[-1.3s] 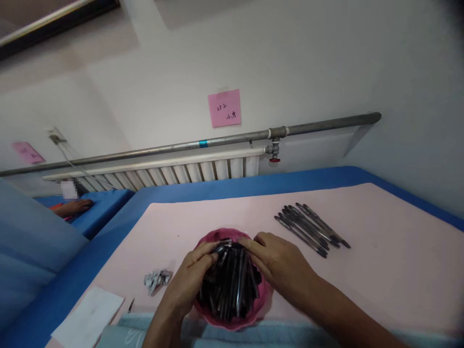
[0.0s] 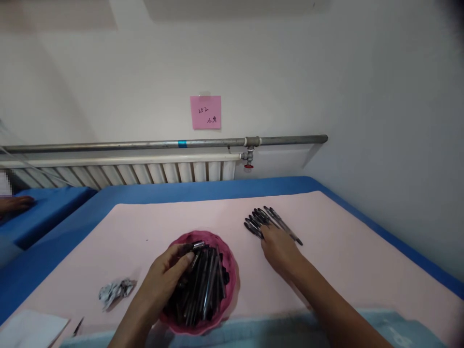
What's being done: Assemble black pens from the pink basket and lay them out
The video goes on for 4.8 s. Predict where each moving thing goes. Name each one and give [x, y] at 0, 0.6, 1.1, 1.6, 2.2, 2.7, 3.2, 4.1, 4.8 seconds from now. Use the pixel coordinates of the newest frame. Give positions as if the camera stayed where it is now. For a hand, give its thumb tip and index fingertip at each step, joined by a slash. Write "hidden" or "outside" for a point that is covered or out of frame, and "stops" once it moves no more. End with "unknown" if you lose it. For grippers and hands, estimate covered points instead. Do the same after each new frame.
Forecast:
left hand: [193, 252]/[197, 246] [182, 251]/[185, 256] [197, 282]/[196, 278] [196, 279]/[193, 278] [190, 269]/[193, 271] [187, 252]/[184, 254] [184, 247]/[180, 246] stops
right hand: [268, 237]/[263, 237] [246, 235]/[246, 240] [239, 244]/[239, 250] [238, 244]/[239, 249] [222, 261]/[215, 265] [212, 277]/[211, 286] [221, 244]/[225, 238] [224, 242]/[230, 236] [222, 249]/[226, 243]

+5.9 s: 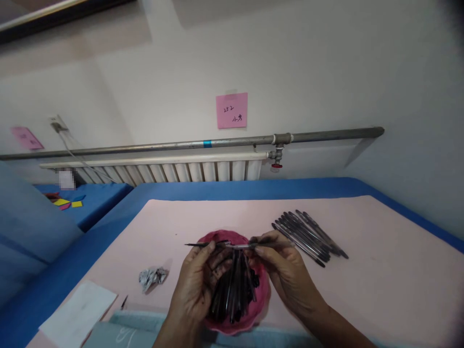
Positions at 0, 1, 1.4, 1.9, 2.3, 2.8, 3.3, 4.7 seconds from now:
clear pen barrel with black grip: [260, 246] [258, 246] [259, 248] [258, 245] [251, 246] [243, 248] [242, 248] [241, 251]
thin black ink refill: [209, 246] [207, 244] [208, 244] [207, 243] [199, 244] [198, 247] [198, 246] [212, 251]
left hand: [215, 243]/[212, 242] [213, 243]/[210, 241] [214, 243]/[211, 240] [215, 242]/[210, 240] [211, 241]/[207, 239] [214, 242]/[212, 245] [213, 242]/[211, 243] [227, 247]/[225, 245]

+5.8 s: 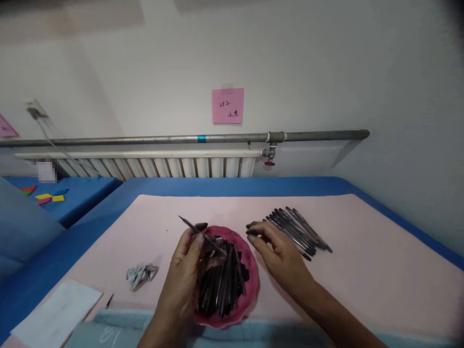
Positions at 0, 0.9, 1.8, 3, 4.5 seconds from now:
left hand: [204, 234]/[205, 227] [209, 237]/[209, 230] [208, 237]/[206, 231] [213, 238]/[211, 238] [214, 239]/[213, 241]
right hand: [251, 237]/[246, 237] [250, 243]/[240, 246] [242, 247]/[236, 248] [241, 255]/[231, 256] [230, 261]/[227, 255]

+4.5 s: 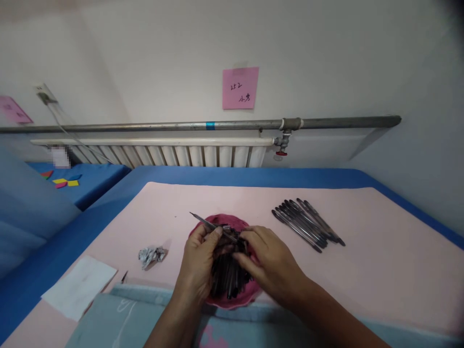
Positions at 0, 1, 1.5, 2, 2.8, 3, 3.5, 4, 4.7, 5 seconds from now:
clear pen barrel with black grip: [217, 230] [216, 224] [230, 229] [248, 235] [241, 235] [251, 234] [264, 242] [261, 243] stops
right hand: [240, 248]/[237, 242] [246, 243]/[240, 239] [269, 211]/[266, 207] [263, 221]/[260, 215] [243, 237]/[241, 229] [256, 221]/[254, 222] [257, 219]/[254, 224] [255, 221]/[254, 225] stops

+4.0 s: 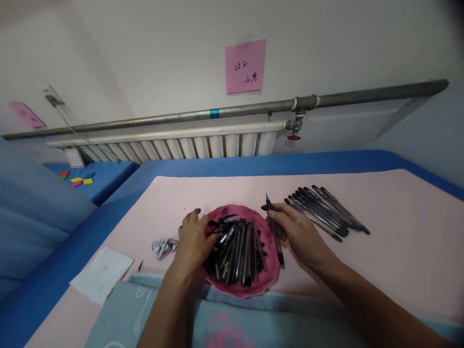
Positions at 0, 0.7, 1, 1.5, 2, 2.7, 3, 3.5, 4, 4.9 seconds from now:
clear pen barrel with black grip: [276, 233] [274, 233] [274, 233] [273, 232] [273, 233] [250, 243] [253, 246] [255, 245] [257, 242] [258, 241]
left hand: [214, 233]/[211, 221] [215, 234]/[213, 220] [211, 234]/[216, 226] [222, 242]/[225, 248] [225, 227]/[228, 227] [231, 233]/[231, 226] [232, 229]/[232, 219] [236, 229]/[234, 217] [238, 222]/[238, 219] [243, 224]/[239, 221]
right hand: [268, 211]/[266, 215] [266, 212]/[264, 214] [267, 212]/[264, 213] [267, 211]/[263, 213] [266, 217]/[257, 213] [251, 246]/[239, 244] [249, 248]/[251, 248] [248, 242]/[247, 246] [250, 240]/[246, 242] [251, 237]/[248, 241]

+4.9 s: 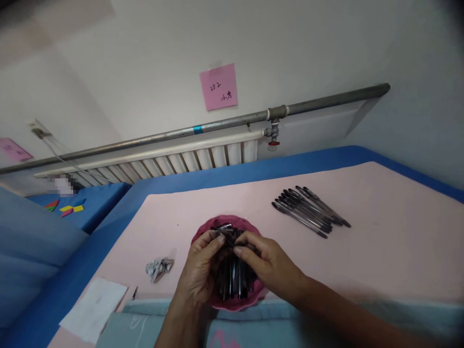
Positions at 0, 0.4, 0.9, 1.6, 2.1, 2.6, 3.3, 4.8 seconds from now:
clear pen barrel with black grip: [244, 250] [248, 255] [257, 244] [239, 248] [242, 250] [249, 241] [301, 208] [302, 215]
black and clear pen cap: hidden hidden hidden [203, 227] [212, 230] [230, 234] [284, 201] hidden
left hand: [227, 235]/[225, 232] [218, 232]/[221, 228] [198, 254]/[203, 250] [207, 234]/[208, 229] [215, 235]/[216, 230] [231, 242]/[230, 234] unknown
right hand: [236, 247]/[234, 252] [238, 243]/[237, 248] [245, 227]/[246, 234] [236, 250]/[234, 255] [235, 251]/[233, 254] [243, 240]/[241, 237] [288, 202]/[282, 202] [243, 261]/[242, 265]

